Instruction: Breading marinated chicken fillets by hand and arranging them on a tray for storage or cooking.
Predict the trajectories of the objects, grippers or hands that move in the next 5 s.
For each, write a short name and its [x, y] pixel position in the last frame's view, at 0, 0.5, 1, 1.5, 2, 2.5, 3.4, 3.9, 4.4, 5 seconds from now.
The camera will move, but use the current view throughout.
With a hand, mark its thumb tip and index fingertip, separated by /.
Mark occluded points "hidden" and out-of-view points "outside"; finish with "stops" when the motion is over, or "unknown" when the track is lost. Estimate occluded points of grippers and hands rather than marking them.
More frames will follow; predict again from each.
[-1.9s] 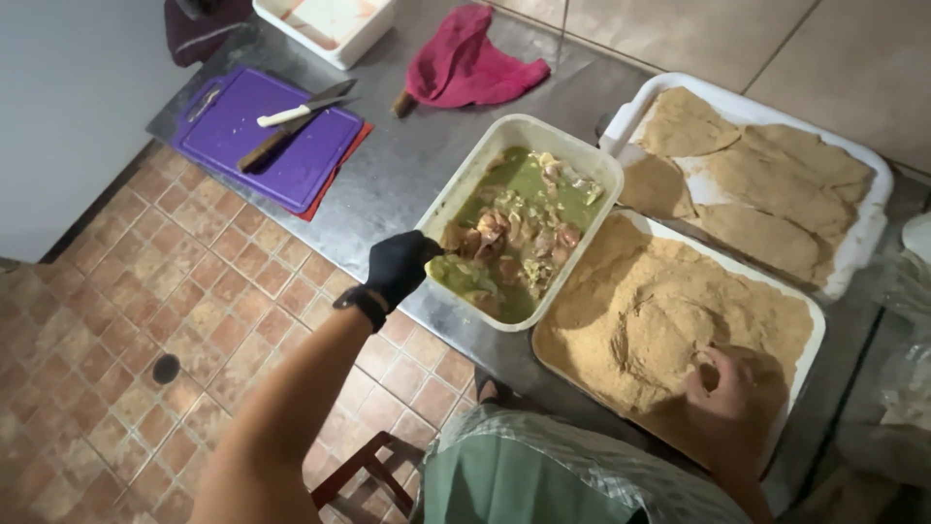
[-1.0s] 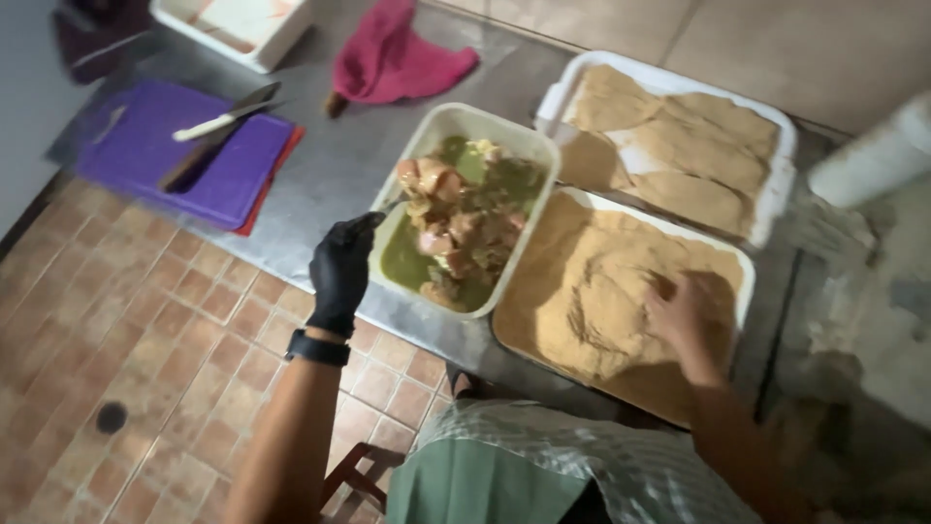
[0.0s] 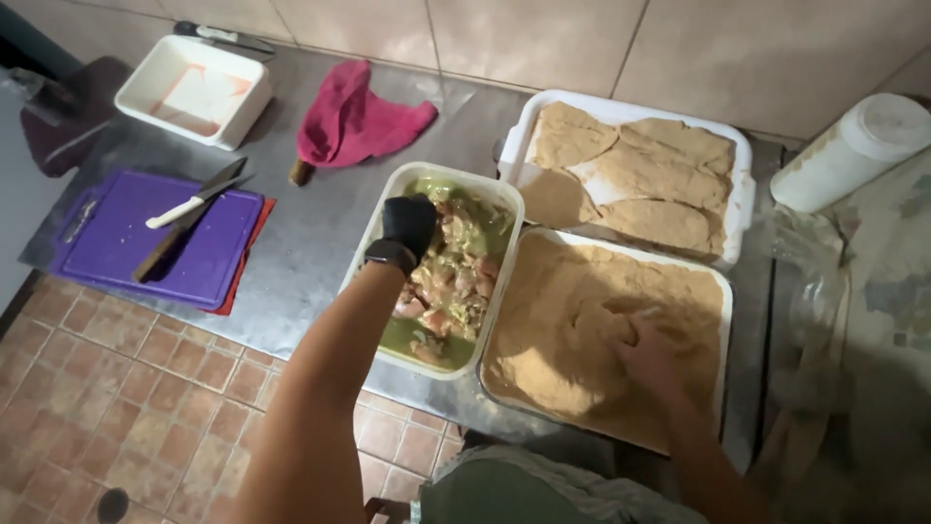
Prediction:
metal fork: hidden hidden [405, 264] [397, 267] [397, 268] [396, 279] [380, 270] [367, 254] [366, 260] [392, 300]
large marinated chicken fillet: [454, 240] [473, 248] [449, 219] [438, 220] [442, 219] [436, 225] [417, 220] [402, 203] [400, 206] [423, 242]
small breaded chicken piece: [617, 326] [620, 325] [612, 346] [617, 351] [622, 357] [627, 362] [668, 279] [562, 175] [555, 191] [555, 191]
left hand: [426, 218]/[423, 220] [427, 269]/[427, 266] [398, 271]/[397, 259] [382, 288]/[383, 271] [388, 298]/[387, 279] [382, 304]/[383, 289] [367, 308]/[372, 295] [359, 282]/[360, 265] [360, 296]/[358, 276] [385, 318]/[382, 304]
right hand: [608, 341]/[627, 319] [610, 338]/[624, 305] [600, 362]/[606, 337] [565, 335]/[567, 339] [610, 319]/[640, 288] [604, 385]/[615, 340] [682, 272]/[688, 271] [559, 169]/[570, 161] [593, 219]/[594, 202] [541, 364]/[548, 332]

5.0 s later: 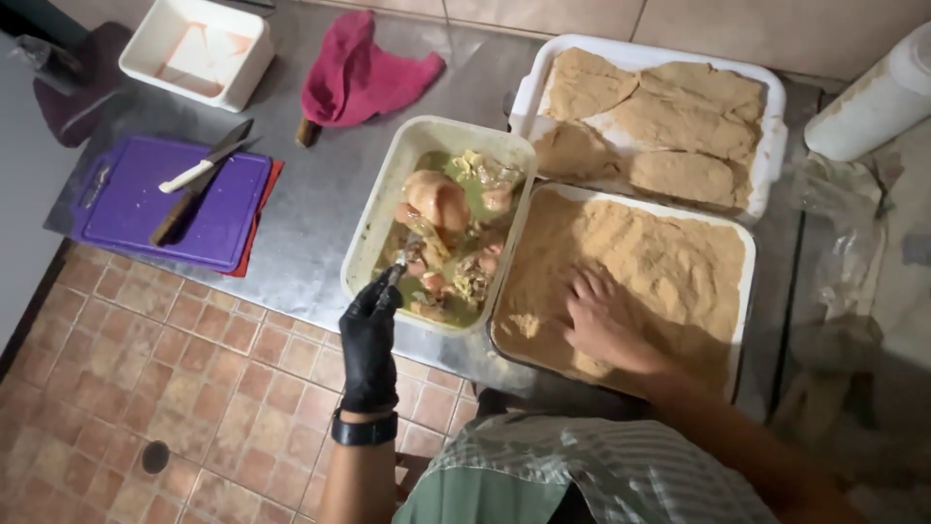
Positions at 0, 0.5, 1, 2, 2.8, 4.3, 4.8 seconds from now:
metal fork: [403, 262] [415, 279] [421, 281] [468, 242] [523, 332] [513, 327] [511, 331]
large marinated chicken fillet: [433, 202] [459, 223] [459, 220] [517, 190] [555, 296] [542, 299] [542, 299]
left hand: [397, 280]/[393, 266] [419, 295]/[416, 284] [418, 295]/[417, 285] [451, 273]/[446, 251] [498, 353]/[510, 341] [523, 390]/[507, 336] [501, 361]/[504, 337]
right hand: [555, 326]/[562, 294] [532, 360]/[530, 327] [605, 321]/[602, 283] [654, 298]/[662, 284] [616, 254]/[619, 254] [609, 314]/[633, 283] [646, 284]/[618, 272]

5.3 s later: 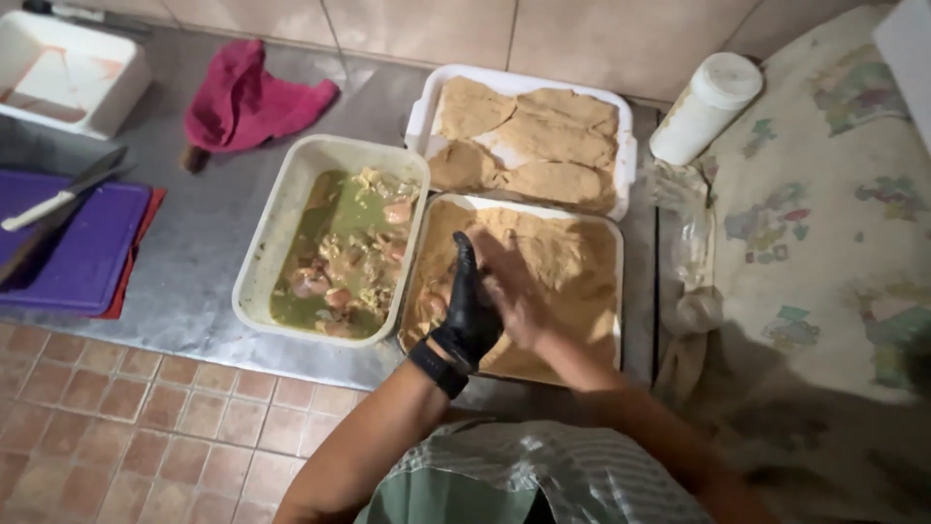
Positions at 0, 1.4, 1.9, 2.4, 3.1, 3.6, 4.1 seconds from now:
pink cloth: [250, 105] [250, 105] [250, 105] [262, 97] [174, 247] [121, 257] [62, 265]
left hand: [453, 223]/[499, 230] [555, 250]/[530, 213] [384, 187]/[388, 171] [222, 117]/[227, 106] [146, 155]/[136, 132] [82, 180]/[77, 179] outside
right hand: [484, 261]/[485, 231] [486, 212]/[459, 202] [589, 242]/[585, 226] unknown

